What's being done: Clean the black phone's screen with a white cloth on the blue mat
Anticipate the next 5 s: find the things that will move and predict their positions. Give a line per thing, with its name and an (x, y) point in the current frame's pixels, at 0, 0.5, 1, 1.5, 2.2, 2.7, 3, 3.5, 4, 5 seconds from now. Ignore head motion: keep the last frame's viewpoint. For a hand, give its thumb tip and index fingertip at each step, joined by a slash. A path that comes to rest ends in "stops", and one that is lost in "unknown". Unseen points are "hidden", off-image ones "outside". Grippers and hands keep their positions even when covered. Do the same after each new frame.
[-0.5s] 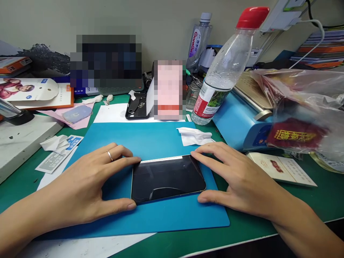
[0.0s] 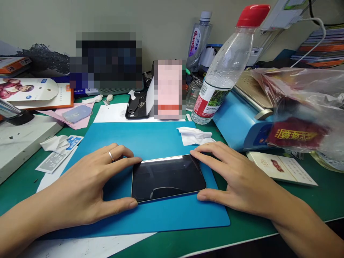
white cleaning cloth: (195, 136) (195, 136) (195, 136) (189, 136) (197, 166) (177, 170) (138, 177) (198, 160) (176, 182) (176, 170)
left hand: (138, 196)/(143, 163) (134, 200)/(142, 160) (135, 201)/(142, 162) (133, 202)/(140, 163) (132, 203)/(139, 162) (133, 203)/(139, 164) (132, 204)/(136, 166) (132, 203)/(137, 165) stops
right hand: (196, 190)/(190, 155) (196, 186)/(192, 151) (193, 188)/(190, 154) (196, 137)/(190, 133) (201, 167)/(199, 170) (177, 170)/(181, 180) (139, 177)/(140, 191) (202, 158)/(204, 162) (189, 207)/(177, 196) (152, 217)/(165, 171)

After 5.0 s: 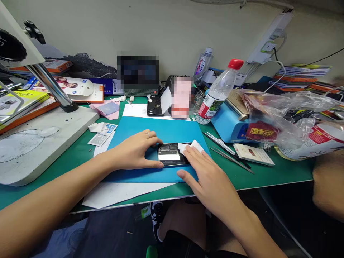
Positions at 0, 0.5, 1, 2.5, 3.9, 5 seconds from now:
white cleaning cloth: (190, 148) (164, 150) (195, 157) (183, 156) (196, 143) (187, 153)
left hand: (165, 165)/(163, 146) (162, 165)/(166, 136) (162, 167)/(166, 142) (164, 167)/(167, 146) stops
right hand: (178, 170)/(182, 150) (139, 189)/(152, 154) (188, 185)/(189, 160) (163, 197)/(173, 161) (179, 168)/(191, 143) (164, 191)/(176, 154)

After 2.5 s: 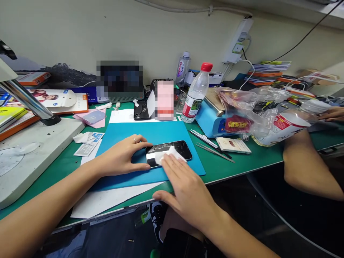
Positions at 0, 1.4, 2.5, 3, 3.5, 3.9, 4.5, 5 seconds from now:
white cleaning cloth: (169, 155) (181, 141) (172, 151) (167, 147) (165, 143) (165, 144) (166, 143) (162, 147)
right hand: (151, 196)/(160, 160) (166, 166)/(177, 141) (153, 190)/(163, 153) (152, 184)/(161, 154) (151, 177)/(159, 150) (153, 178)/(159, 152) (159, 170)/(160, 150) (156, 173)/(154, 158)

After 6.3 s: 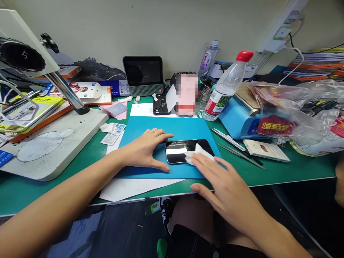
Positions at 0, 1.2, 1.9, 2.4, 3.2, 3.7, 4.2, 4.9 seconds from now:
white cleaning cloth: (198, 153) (212, 155) (178, 143) (195, 156) (179, 143) (203, 149) (179, 143) (204, 146)
left hand: (170, 172)/(176, 138) (167, 151)/(173, 145) (168, 143)/(173, 138) (170, 148)/(173, 142) (169, 161)/(175, 140) (171, 162)/(173, 143) (168, 164)/(175, 143) (168, 160)/(174, 142)
right hand: (193, 185)/(189, 161) (192, 185)/(202, 156) (147, 185)/(164, 145) (182, 193)/(186, 160) (156, 172)/(167, 144) (198, 172)/(195, 153) (161, 175)/(168, 146) (200, 163)/(197, 152)

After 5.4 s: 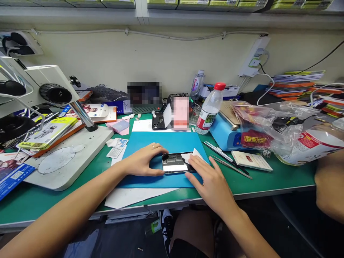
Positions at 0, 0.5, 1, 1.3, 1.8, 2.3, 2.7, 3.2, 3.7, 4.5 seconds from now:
white cleaning cloth: (192, 156) (169, 154) (182, 160) (181, 163) (179, 163) (176, 163) (180, 154) (192, 166) (171, 162) (198, 165)
right hand: (188, 171)/(187, 159) (152, 178)/(159, 162) (180, 176)/(173, 168) (177, 181)/(169, 172) (176, 183)/(169, 173) (166, 189)/(165, 170) (168, 175)/(172, 155) (177, 207)/(184, 170) (153, 197)/(160, 166) (208, 173)/(193, 170)

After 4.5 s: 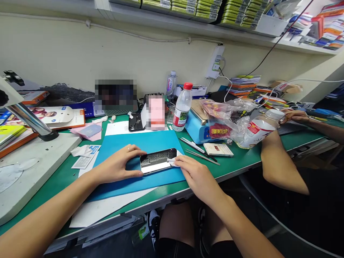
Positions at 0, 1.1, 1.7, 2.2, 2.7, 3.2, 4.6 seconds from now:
white cleaning cloth: (174, 159) (179, 160) (174, 145) (160, 140) stops
left hand: (144, 172)/(148, 154) (144, 172)/(148, 154) (144, 171)/(147, 148) (143, 176)/(145, 150) (144, 172)/(145, 149) (145, 171)/(146, 151) (146, 171)/(147, 147)
right hand: (183, 165)/(170, 165) (185, 161)/(178, 165) (179, 146)/(172, 149) (147, 157)/(142, 159) (142, 154)/(141, 157) (135, 157)/(141, 155) (131, 160)/(140, 155)

